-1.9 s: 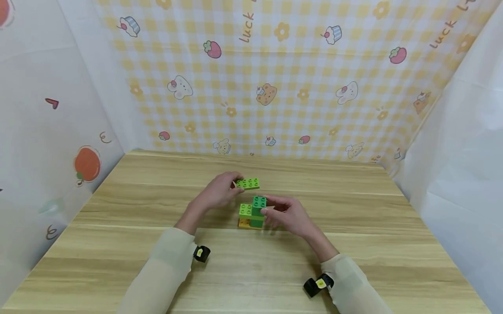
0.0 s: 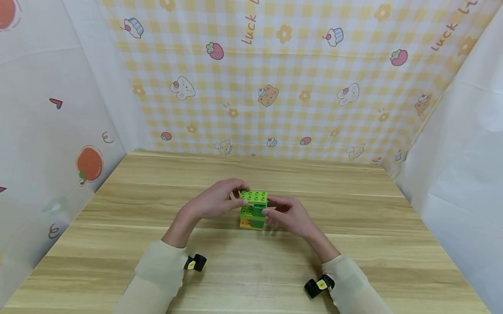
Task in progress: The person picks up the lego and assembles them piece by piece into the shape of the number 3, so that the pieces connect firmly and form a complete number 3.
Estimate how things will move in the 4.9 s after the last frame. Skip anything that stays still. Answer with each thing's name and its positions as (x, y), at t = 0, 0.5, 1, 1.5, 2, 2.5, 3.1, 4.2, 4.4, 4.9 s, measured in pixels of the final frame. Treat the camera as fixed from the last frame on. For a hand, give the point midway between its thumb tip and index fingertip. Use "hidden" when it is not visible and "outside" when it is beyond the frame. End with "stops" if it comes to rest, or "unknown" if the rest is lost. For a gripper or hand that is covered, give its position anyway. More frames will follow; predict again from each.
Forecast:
lime green flat lego plate: (254, 197) (254, 198) (254, 199) (254, 200) (254, 200) (254, 200) (254, 199) (254, 199) (254, 200) (256, 186)
left hand: (246, 199) (246, 201) (247, 203) (245, 203) (246, 204) (246, 203) (246, 206) (241, 214) (240, 214) (242, 204)

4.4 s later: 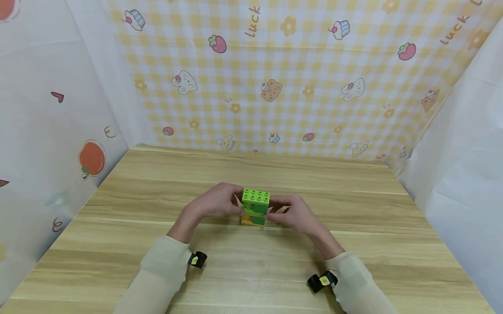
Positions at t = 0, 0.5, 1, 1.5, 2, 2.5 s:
green and yellow lego stack: (255, 214) (256, 206) (258, 201) (257, 201) (255, 205) (254, 204)
lime green flat lego plate: (256, 196) (258, 182) (259, 176) (257, 177) (255, 182) (254, 183)
left hand: (242, 211) (244, 200) (242, 196) (242, 197) stops
right hand: (260, 211) (263, 201) (264, 196) (263, 198) (262, 203) (260, 202)

